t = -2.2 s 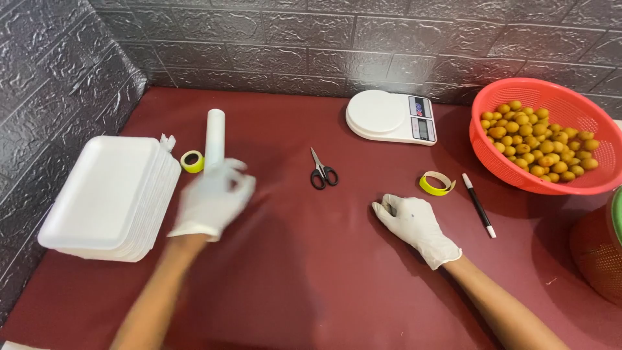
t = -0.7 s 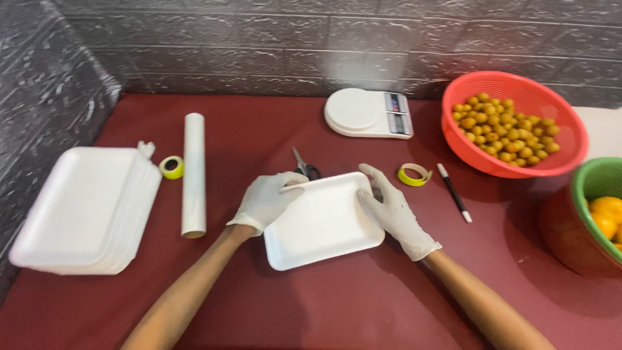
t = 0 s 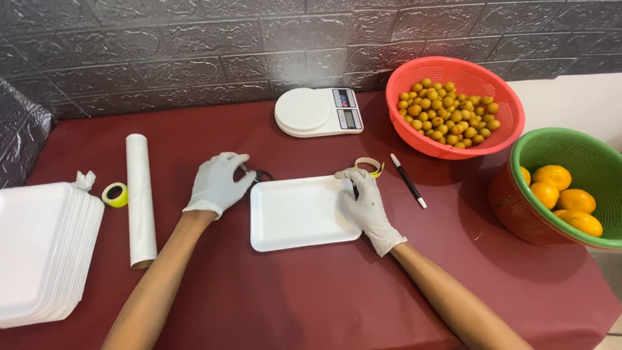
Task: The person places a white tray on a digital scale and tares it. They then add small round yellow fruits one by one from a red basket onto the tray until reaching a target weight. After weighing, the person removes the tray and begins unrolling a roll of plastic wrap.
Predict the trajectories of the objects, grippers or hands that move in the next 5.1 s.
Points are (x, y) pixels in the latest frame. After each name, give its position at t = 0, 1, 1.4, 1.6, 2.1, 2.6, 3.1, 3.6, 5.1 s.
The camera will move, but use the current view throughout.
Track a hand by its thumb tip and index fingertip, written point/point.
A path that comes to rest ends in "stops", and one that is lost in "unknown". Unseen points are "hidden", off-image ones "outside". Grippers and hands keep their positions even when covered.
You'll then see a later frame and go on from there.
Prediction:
white foam tray: (305, 212) (309, 223) (281, 219) (238, 207) (216, 213) (218, 215) (217, 213) (218, 205) (229, 183)
black-handled scissors: (249, 173) (222, 168) stops
white digital scale: (319, 112) (319, 112) (319, 112) (319, 112) (320, 115) (321, 116) (302, 142) (310, 183) (307, 188)
left hand: (254, 174)/(249, 160) (250, 200)/(256, 185) (237, 206)/(234, 177) (194, 197)/(189, 172) (197, 204)/(187, 176) (201, 205)/(188, 175) (203, 203)/(189, 177) (204, 201)/(187, 185) (185, 195)/(180, 169)
right hand: (344, 195)/(336, 177) (348, 196)/(338, 182) (343, 191)/(342, 182) (341, 184)/(340, 174) (325, 143)/(334, 92) (321, 146)/(334, 105) (305, 193)/(318, 150) (326, 232)/(323, 196) (301, 163)/(289, 157)

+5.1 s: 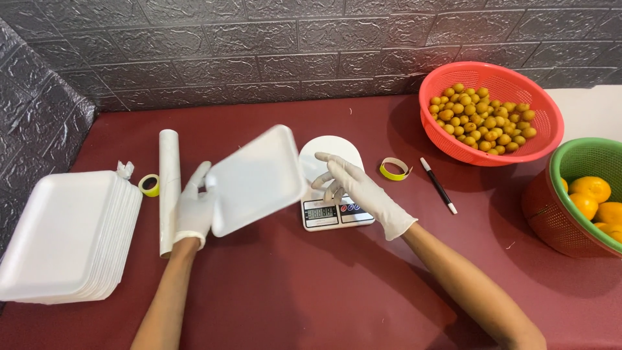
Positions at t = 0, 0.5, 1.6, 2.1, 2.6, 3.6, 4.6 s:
white foam tray: (255, 180) (295, 165) (328, 161) stops
left hand: (212, 191)/(206, 164) (231, 175)/(224, 159) (255, 201)/(256, 196) (286, 220)/(290, 213) (286, 222)/(291, 215) (285, 223)/(291, 216) (283, 206)/(282, 178)
right hand: (330, 163)/(316, 156) (356, 162)/(354, 139) (392, 199)/(385, 195) (372, 207)/(367, 202) (372, 208)/(364, 204) (368, 219)/(367, 223) (378, 198)/(387, 169)

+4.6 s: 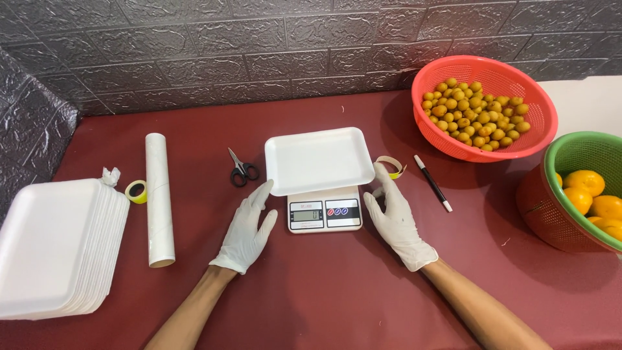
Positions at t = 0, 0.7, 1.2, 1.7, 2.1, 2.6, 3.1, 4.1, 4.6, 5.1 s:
small round yellow fruit: hidden hidden hidden hidden hidden hidden hidden (376, 118) (308, 153) (309, 152)
left hand: (273, 209)/(271, 180) (276, 215)/(261, 178) (275, 219)/(262, 180) (278, 222)/(274, 204) (277, 220)/(275, 194) (274, 217)/(273, 187) (275, 221)/(275, 191) (274, 223)/(275, 191) (274, 224)/(276, 193) (274, 225)/(282, 200)
right hand: (369, 198)/(378, 168) (368, 200)/(377, 165) (367, 200)/(377, 167) (390, 167)/(393, 144) (459, 113)/(459, 102) (454, 129)/(460, 120) (464, 134)/(465, 129) (376, 116)/(376, 113) (316, 149)/(304, 158) (381, 95)/(380, 92)

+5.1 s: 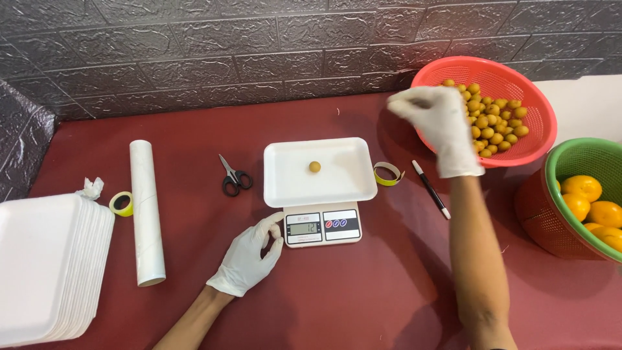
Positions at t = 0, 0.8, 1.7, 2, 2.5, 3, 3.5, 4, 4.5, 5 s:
small round yellow fruit: hidden hidden hidden hidden hidden hidden hidden (330, 143) (320, 153) (313, 158)
right hand: (392, 106)/(390, 101) (470, 155)/(463, 144) (335, 168)/(334, 162) (333, 171)/(330, 170) (441, 113)/(441, 101) (460, 138)/(459, 124) (459, 127)/(462, 122) (332, 144)/(332, 142) (320, 156)/(322, 155) (322, 155)/(316, 160)

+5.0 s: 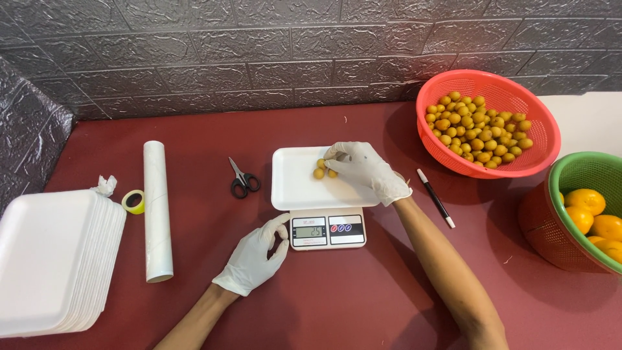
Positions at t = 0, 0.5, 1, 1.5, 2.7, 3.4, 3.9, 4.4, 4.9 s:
right hand: (330, 161)/(325, 166) (349, 142)/(344, 146) (480, 143)/(477, 126) (465, 153)/(477, 139) (464, 152)/(471, 140) (335, 158)/(333, 158) (337, 155)/(330, 153) (461, 121)/(463, 112) (478, 146)/(485, 133)

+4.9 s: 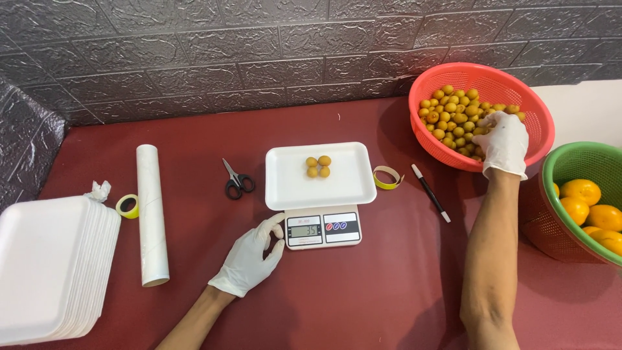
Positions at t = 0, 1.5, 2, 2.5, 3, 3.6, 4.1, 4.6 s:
small round yellow fruit: hidden hidden hidden hidden hidden (397, 125) (339, 160) (340, 163)
right hand: (475, 141)/(481, 127) (375, 134)/(376, 125) (461, 144)/(468, 137) (444, 150)/(451, 146) (458, 155)/(452, 152) (397, 131)/(395, 119) (345, 161)/(337, 162) (449, 104)/(444, 99)

